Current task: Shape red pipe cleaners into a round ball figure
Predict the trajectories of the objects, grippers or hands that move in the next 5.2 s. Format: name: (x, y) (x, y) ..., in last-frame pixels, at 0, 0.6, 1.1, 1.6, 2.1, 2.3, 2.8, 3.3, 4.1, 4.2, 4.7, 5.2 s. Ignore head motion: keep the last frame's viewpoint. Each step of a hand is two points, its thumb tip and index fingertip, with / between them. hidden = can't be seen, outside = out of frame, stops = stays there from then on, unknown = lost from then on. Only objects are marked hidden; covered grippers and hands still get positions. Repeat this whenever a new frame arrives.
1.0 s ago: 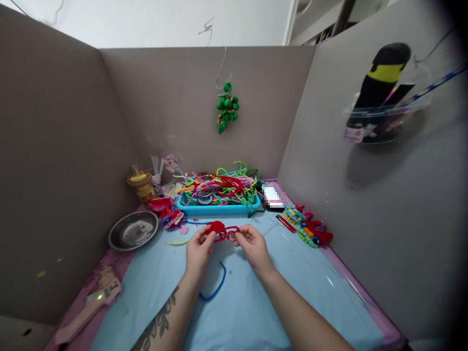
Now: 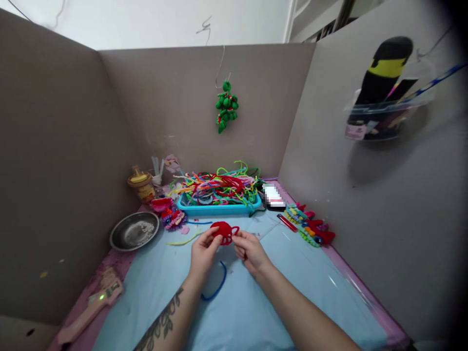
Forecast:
right hand: (232, 237)/(236, 241) (230, 241)/(228, 241) (228, 242)/(224, 245) (229, 242)/(226, 245) (228, 245)/(224, 249) (222, 255)/(219, 259) (235, 236)/(230, 235) (233, 237)/(230, 240) (228, 243)/(219, 233) (227, 242)/(219, 234) (229, 236)/(223, 234) (233, 235)/(228, 237)

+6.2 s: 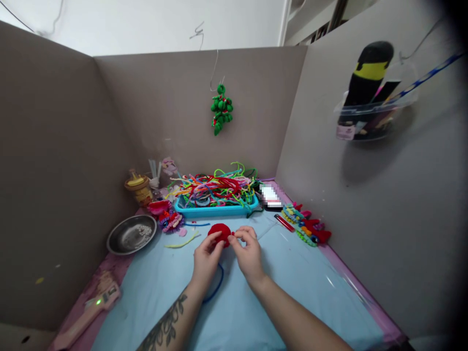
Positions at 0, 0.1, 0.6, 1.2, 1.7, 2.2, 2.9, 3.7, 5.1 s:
left hand: (223, 242)/(222, 233) (223, 241)/(221, 232) (211, 233)/(208, 226) (222, 242)/(218, 230) (223, 242)/(218, 233) (219, 239)/(211, 229) (221, 240)/(213, 231) (217, 238)/(209, 229) (218, 237)/(215, 227)
right hand: (232, 235)/(232, 240) (238, 232)/(238, 237) (253, 226)/(245, 226) (227, 235)/(226, 237) (227, 235)/(226, 241) (229, 234)/(230, 233) (228, 235)/(231, 237) (233, 230)/(231, 232) (225, 239)/(225, 242)

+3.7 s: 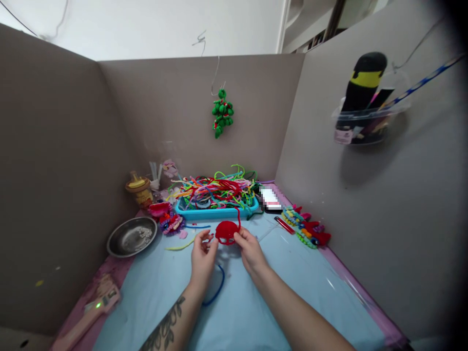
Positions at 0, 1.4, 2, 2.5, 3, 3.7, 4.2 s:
red pipe cleaner ball figure: (227, 232) (219, 236) (221, 238) (214, 236) stops
right hand: (234, 232)/(232, 234) (226, 241)/(226, 244) (238, 238)/(230, 231) (235, 239)/(230, 242) (231, 236)/(234, 237) (227, 242)/(230, 244) (225, 246)/(226, 244)

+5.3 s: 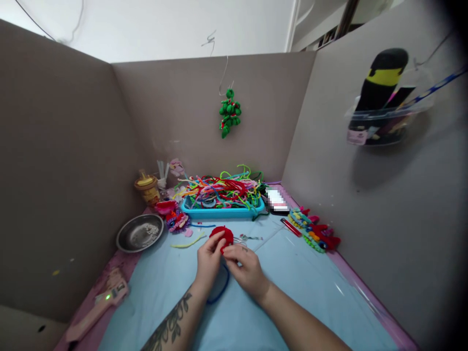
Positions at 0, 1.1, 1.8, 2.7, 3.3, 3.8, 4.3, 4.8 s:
right hand: (228, 257)/(223, 259) (234, 246)/(227, 245) (229, 246)/(229, 245) (234, 238)/(236, 249) (232, 239)/(237, 249) (237, 234)/(241, 243) (234, 237)/(232, 237) (232, 238)/(230, 243)

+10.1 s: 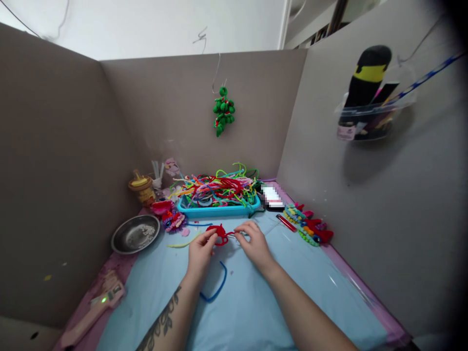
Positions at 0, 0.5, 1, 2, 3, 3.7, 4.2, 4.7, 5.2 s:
left hand: (217, 234)/(217, 229) (220, 236)/(220, 231) (221, 237)/(222, 231) (224, 241)/(225, 235) (228, 240)/(228, 232) (227, 240)/(227, 231) (222, 236)/(221, 229) (225, 241)/(225, 233) (221, 238)/(221, 231)
right hand: (237, 232)/(234, 231) (233, 239)/(228, 241) (232, 239)/(227, 241) (228, 236)/(229, 237) (234, 234)/(232, 242) (232, 235)/(229, 241) (233, 235)/(231, 236) (230, 241)/(225, 241) (233, 238)/(233, 241)

